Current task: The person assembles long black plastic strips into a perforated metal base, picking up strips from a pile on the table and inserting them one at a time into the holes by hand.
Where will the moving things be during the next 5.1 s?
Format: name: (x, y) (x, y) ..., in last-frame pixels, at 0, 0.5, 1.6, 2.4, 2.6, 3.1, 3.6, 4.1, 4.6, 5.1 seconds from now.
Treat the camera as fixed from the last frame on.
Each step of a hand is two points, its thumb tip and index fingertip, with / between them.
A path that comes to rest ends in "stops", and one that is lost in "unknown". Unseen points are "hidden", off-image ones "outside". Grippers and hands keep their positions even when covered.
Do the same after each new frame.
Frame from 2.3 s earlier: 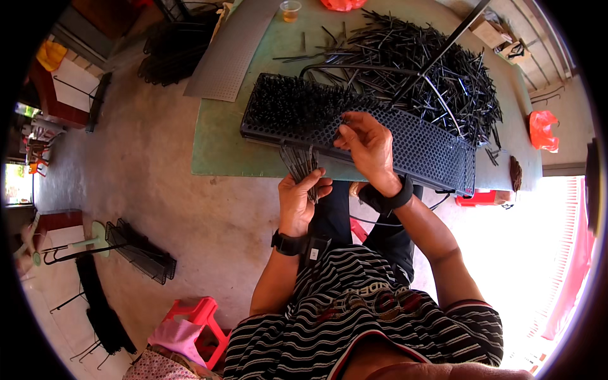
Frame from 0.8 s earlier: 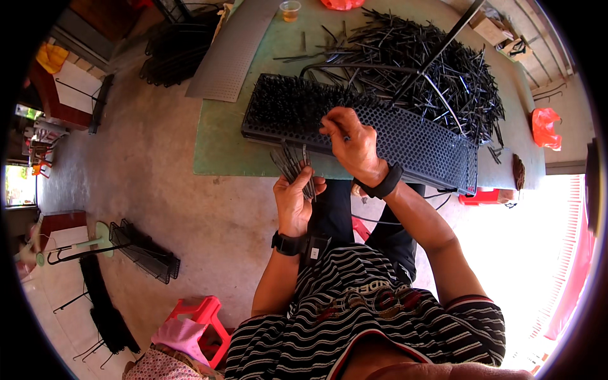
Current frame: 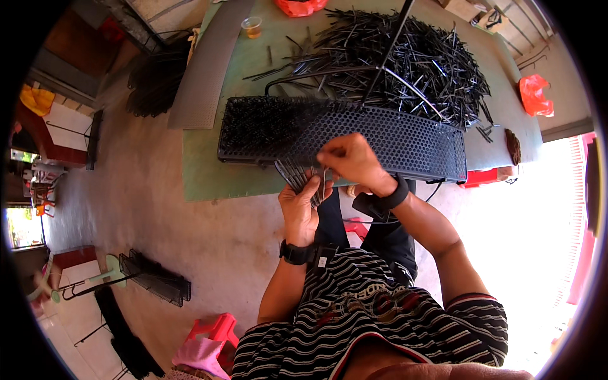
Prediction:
bundle of black plastic strips: (301, 180) (304, 172) (304, 167) (304, 170) (303, 170) stops
right hand: (322, 156)/(325, 154) (339, 103)/(341, 94) (352, 101)/(352, 90) (343, 103)/(345, 92) (337, 102)/(338, 92) (321, 130)/(325, 124) (342, 102)/(345, 92) (331, 118)/(330, 111) (333, 109)/(335, 98) (325, 113)/(324, 106)

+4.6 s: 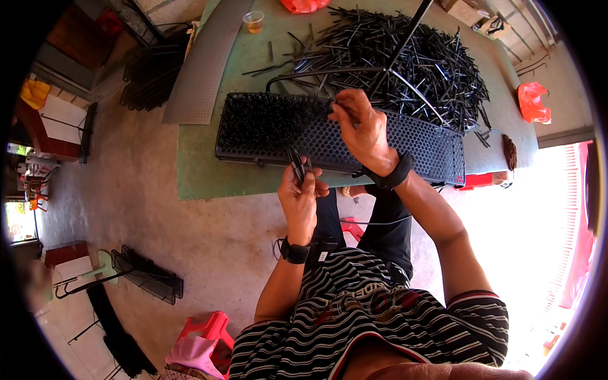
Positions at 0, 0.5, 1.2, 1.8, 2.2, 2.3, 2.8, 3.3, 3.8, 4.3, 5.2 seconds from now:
single black plastic strip: hidden hidden hidden hidden (321, 157) (322, 142) (321, 112) hidden hidden hidden hidden
right hand: (337, 108)/(340, 97) (327, 112)/(327, 105) (333, 113)/(335, 101) (322, 115)/(321, 110) (324, 141)/(324, 140) (331, 125)/(330, 120) (323, 114)/(325, 107) (327, 185)/(314, 176) (333, 178)/(326, 164) (328, 130)/(329, 111) (328, 144)/(315, 117)

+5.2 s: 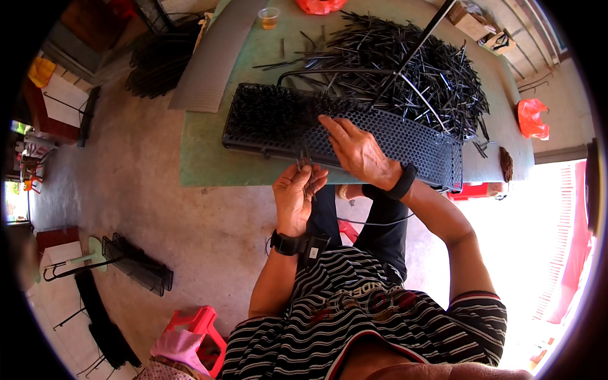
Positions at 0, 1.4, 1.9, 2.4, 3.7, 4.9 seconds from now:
bundle of black plastic strips: (305, 168) (305, 170) (304, 170) (322, 167) hidden hidden
left hand: (305, 167)/(311, 165) (305, 166)/(310, 159) (307, 166)/(311, 160) (327, 165)/(332, 159) (346, 170)/(347, 158) (274, 255)/(270, 160)
right hand: (335, 140)/(325, 111) (328, 117)/(329, 107) (322, 122)/(319, 116) (341, 134)/(341, 131) (375, 101)/(379, 95) (527, 157)/(526, 153)

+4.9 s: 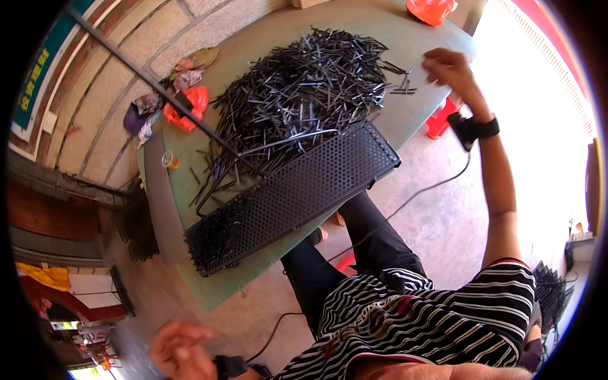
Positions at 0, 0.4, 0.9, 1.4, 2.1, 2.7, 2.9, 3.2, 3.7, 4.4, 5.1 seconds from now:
thick bundle of black plastic strips: hidden hidden hidden hidden hidden hidden hidden (374, 91) (374, 85) (371, 67) (383, 81)
left hand: (181, 349)/(167, 318) (354, 183)/(354, 164) (422, 166)/(423, 160) (418, 152)/(420, 149) (411, 148)/(413, 144) (414, 151)/(416, 149) (416, 154)/(418, 152) (434, 154)/(435, 150) (429, 156)/(433, 150) (445, 137)/(446, 131) (389, 96)/(382, 82)
right hand: (426, 64)/(425, 60) (417, 108)/(417, 82) (373, 119)/(363, 77) (368, 112)/(362, 83) (366, 107)/(362, 84) (395, 103)/(386, 78) (400, 115)/(384, 74) (390, 101)/(381, 83) (384, 81)/(377, 73) (374, 63)/(376, 63) (380, 91)/(380, 82)

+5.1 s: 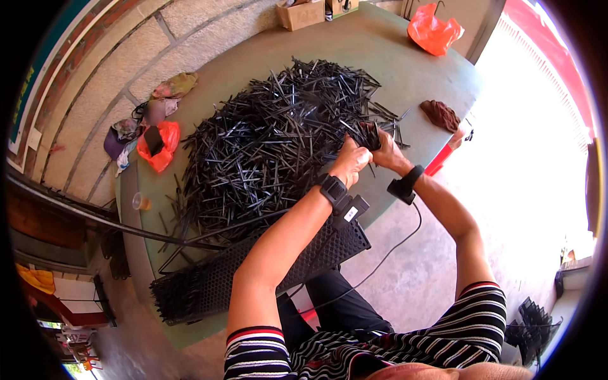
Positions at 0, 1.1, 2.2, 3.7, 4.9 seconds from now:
thick bundle of black plastic strips: (365, 136) (364, 145) (363, 129) (279, 324) (223, 346)
left hand: (370, 158)/(364, 138) (360, 168)/(352, 141) (332, 141)/(325, 141) (291, 326)/(300, 310) (237, 350)/(233, 340)
right hand: (361, 148)/(363, 135) (355, 150)/(359, 142) (359, 110)/(356, 112) (247, 299)/(245, 294) (218, 331)/(212, 320)

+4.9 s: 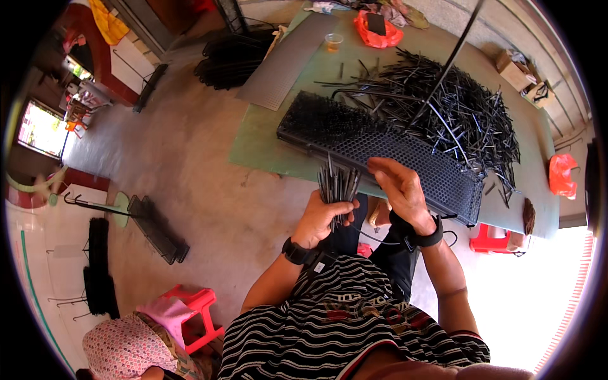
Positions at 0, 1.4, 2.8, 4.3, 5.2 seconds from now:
thick bundle of black plastic strips: (338, 191) (344, 209) (367, 230) (351, 182) (348, 175)
left hand: (353, 205)/(354, 194) (353, 225)/(356, 216) (378, 237)/(385, 233) (368, 194)/(366, 181) (365, 181)/(364, 176)
right hand: (379, 173)/(374, 162) (349, 173)/(351, 176) (376, 222)/(364, 208) (371, 170)/(370, 168) (371, 164)/(372, 162)

